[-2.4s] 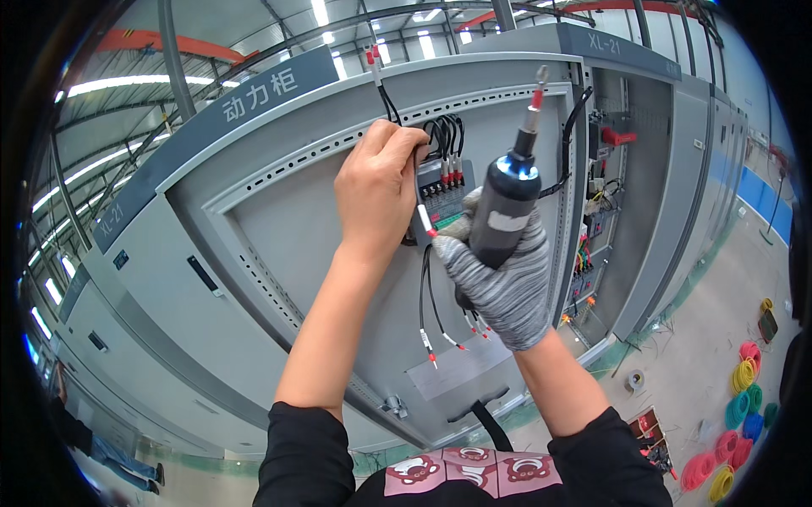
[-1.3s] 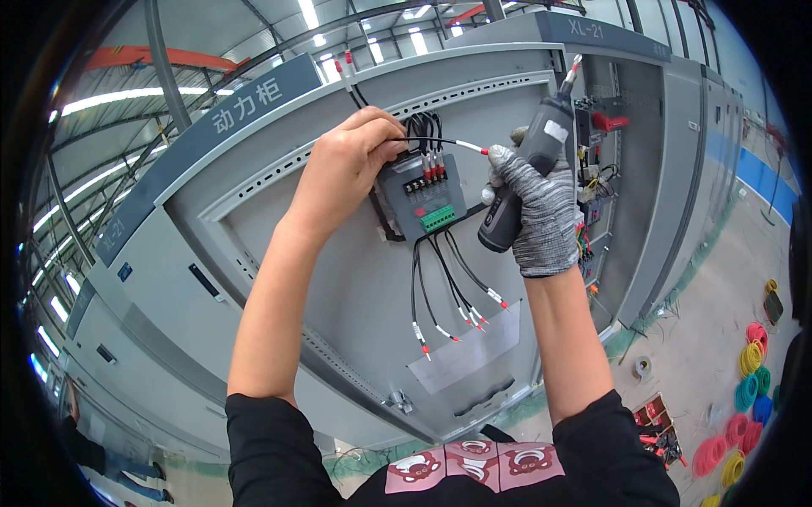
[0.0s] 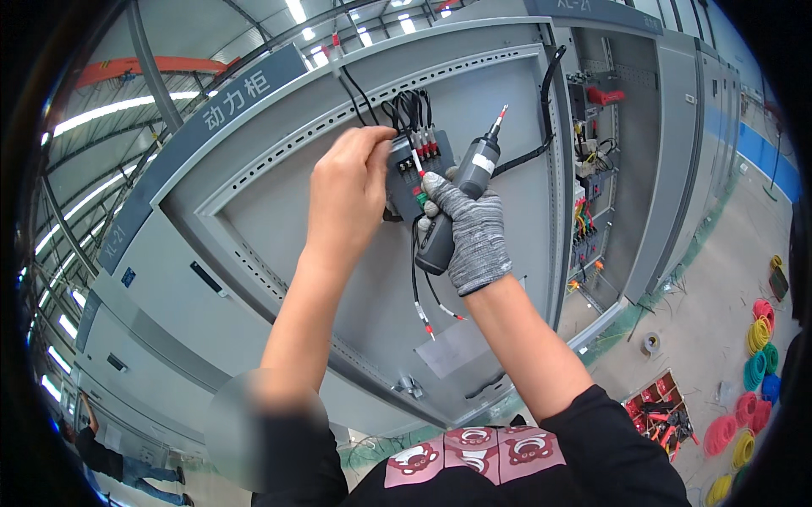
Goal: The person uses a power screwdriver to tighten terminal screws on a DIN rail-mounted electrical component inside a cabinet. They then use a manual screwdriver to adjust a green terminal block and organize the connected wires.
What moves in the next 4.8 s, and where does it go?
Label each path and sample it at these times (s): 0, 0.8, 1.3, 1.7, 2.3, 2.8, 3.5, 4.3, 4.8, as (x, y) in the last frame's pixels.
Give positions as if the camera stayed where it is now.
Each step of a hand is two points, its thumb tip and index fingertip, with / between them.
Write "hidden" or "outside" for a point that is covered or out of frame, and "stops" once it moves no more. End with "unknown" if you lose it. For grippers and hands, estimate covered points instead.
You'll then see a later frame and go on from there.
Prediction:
gray power screwdriver: (462, 193) (460, 194) (465, 188) (510, 376) (536, 316) (511, 245) (501, 235) (493, 240) (491, 240)
black wire with red terminal: (414, 152) (412, 147) (410, 131) (406, 127) (406, 128) (413, 126) (412, 128) (410, 133) (407, 135)
left hand: (386, 137)/(394, 126) (424, 149)/(412, 145) (420, 136)/(404, 129) (408, 136)/(400, 129) (409, 136)/(403, 129) (412, 133)/(405, 123) (413, 137)/(403, 130) (410, 140)/(398, 135) (409, 143)/(394, 137)
right hand: (427, 176)/(449, 173) (424, 174)/(447, 173) (436, 166)/(455, 168) (495, 385)/(482, 373) (544, 347)/(539, 318) (512, 272)/(517, 235) (495, 266)/(506, 235) (483, 271)/(495, 231) (486, 276)/(500, 222)

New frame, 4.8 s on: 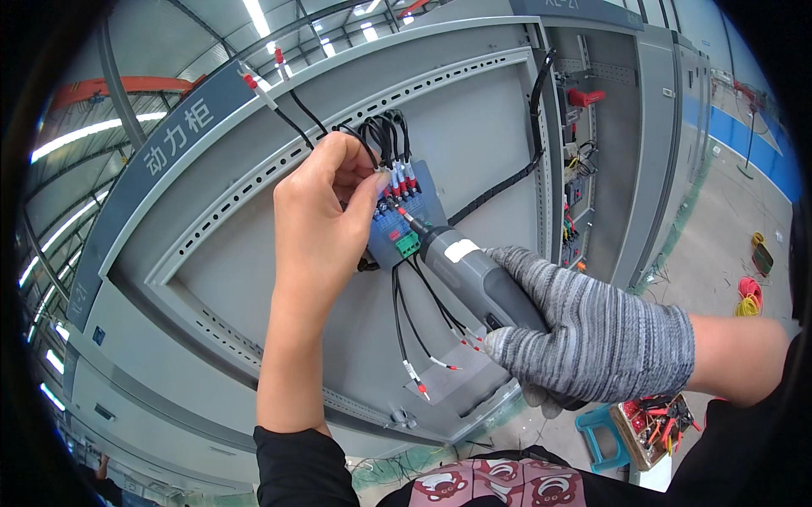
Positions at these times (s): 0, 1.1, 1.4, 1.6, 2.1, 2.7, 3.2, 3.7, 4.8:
right hand: (488, 347)/(495, 266) (485, 353)/(480, 262) (490, 354)/(485, 267) (491, 352)/(486, 266) (492, 350)/(486, 270) (493, 348)/(484, 274) (492, 354)/(483, 264) (491, 360)/(481, 269) (485, 351)/(477, 271)

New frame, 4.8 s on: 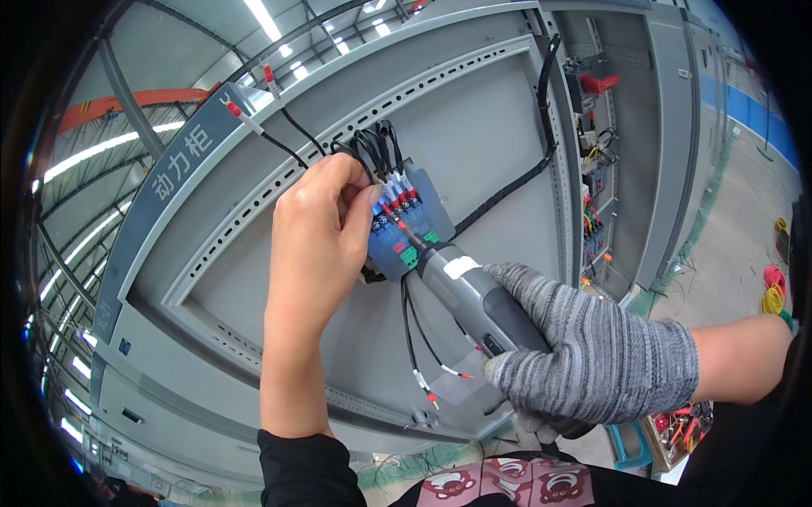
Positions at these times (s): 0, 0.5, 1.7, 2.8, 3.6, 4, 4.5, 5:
gray power screwdriver: (490, 313) (496, 311) (460, 297) (507, 189) (432, 167) (435, 166) (480, 171) (499, 160)
black wire with red terminal: (282, 105) (282, 105) (282, 105) (282, 105) (282, 105) (283, 125) (295, 156) (382, 175)
left hand: (368, 197)/(356, 193) (373, 195)/(363, 190) (376, 181)/(367, 181) (365, 171)/(365, 177) (366, 188)/(354, 189) (296, 165)/(283, 135) (296, 152)/(303, 139) (366, 179)/(371, 166)
right hand: (482, 370)/(483, 282) (478, 362)/(485, 296) (418, 330)/(445, 317) (463, 207)/(480, 164) (396, 186)/(411, 150) (401, 187)/(414, 147) (435, 173)/(450, 135) (423, 179)/(452, 122)

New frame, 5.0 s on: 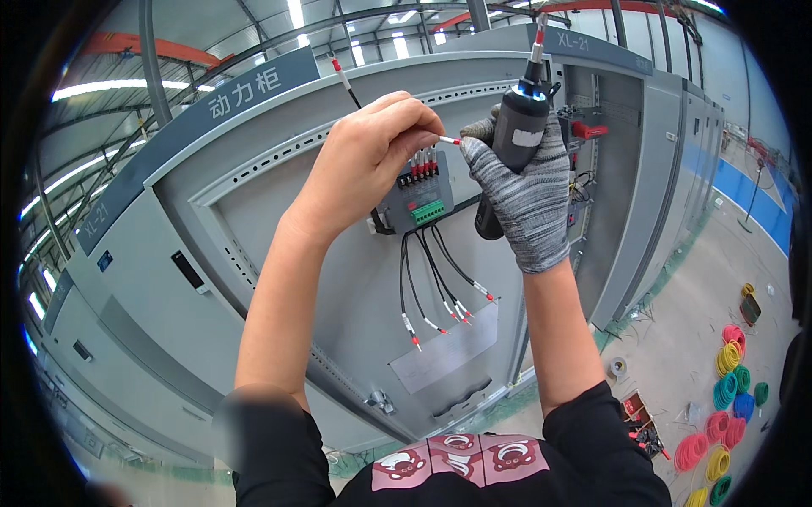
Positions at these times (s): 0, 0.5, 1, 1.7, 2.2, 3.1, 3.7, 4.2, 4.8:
gray power screwdriver: (515, 146) (509, 188) (490, 203) (472, 202) (482, 212) (355, 46) (494, 222) (505, 226) (490, 218)
black wire with red terminal: (436, 137) (447, 143) (442, 144) (418, 150) (423, 113) (407, 147) (363, 130) stops
black wire with red terminal: (349, 87) (349, 87) (349, 87) (349, 87) (361, 137) (354, 102) (445, 186) (437, 192) (431, 183)
left hand: (423, 136)/(430, 129) (434, 148)/(453, 146) (432, 137)/(446, 146) (420, 145)/(418, 150) (358, 138)/(370, 129) (386, 142)/(392, 127) (415, 182)/(411, 171) (436, 184)/(441, 184) (432, 176)/(430, 171)
right hand: (463, 147)/(489, 116) (480, 161)/(500, 150) (470, 166)/(482, 162) (434, 178)/(463, 167) (456, 187)/(474, 172) (339, 78)/(329, 42) (463, 203)/(483, 189) (462, 217)/(484, 202) (443, 222)/(471, 204)

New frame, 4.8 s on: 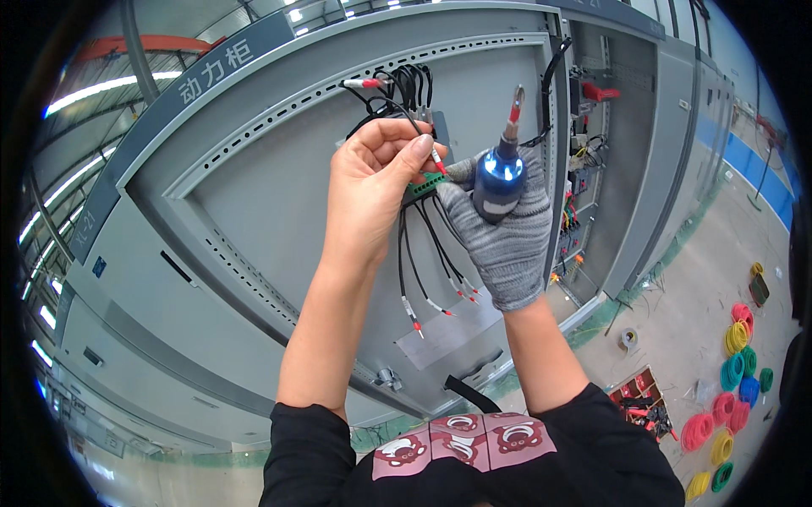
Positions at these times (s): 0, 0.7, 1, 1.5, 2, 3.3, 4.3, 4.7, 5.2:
gray power screwdriver: (500, 184) (469, 231) (470, 382) (515, 300) (487, 248) (496, 225) (493, 232) stops
black wire with red terminal: (429, 144) (405, 119) (397, 103) (397, 108) (394, 111) (400, 109) stops
left hand: (429, 136)/(428, 131) (409, 110)/(401, 105) (404, 109)/(395, 105) (403, 107)/(391, 100) (402, 110)/(388, 106) (406, 119)/(391, 113) (398, 122)/(382, 120) (397, 124)/(381, 122) (398, 125)/(380, 126)
right hand: (445, 189)/(477, 168) (450, 186)/(446, 184) (454, 409)/(440, 382) (521, 329)/(499, 277) (487, 277)/(471, 223) (486, 260)/(480, 200) (492, 265)/(467, 205) (494, 268)/(470, 203) (477, 254)/(470, 214)

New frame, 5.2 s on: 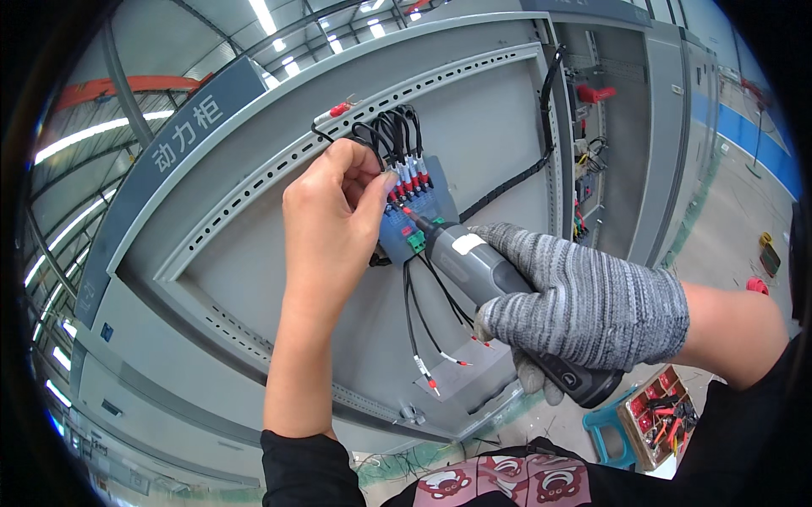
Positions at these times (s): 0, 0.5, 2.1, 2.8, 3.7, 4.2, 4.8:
gray power screwdriver: (502, 294) (473, 270) (571, 408) (559, 338) (514, 281) (500, 289) (507, 301)
black wire with red terminal: (386, 172) (380, 166) hidden (410, 170) (410, 170) (410, 170) hidden
left hand: (389, 177)/(370, 181) (384, 170)/(371, 167) (351, 170)/(349, 159) (378, 276)/(367, 255) (394, 282)/(388, 262) (382, 277)/(379, 260) (342, 131)/(392, 97)
right hand: (486, 330)/(476, 269) (463, 301)/(467, 271) (576, 388)/(561, 387) (553, 381)/(562, 322) (544, 335)/(529, 233) (500, 355)/(510, 308) (511, 357)/(535, 331)

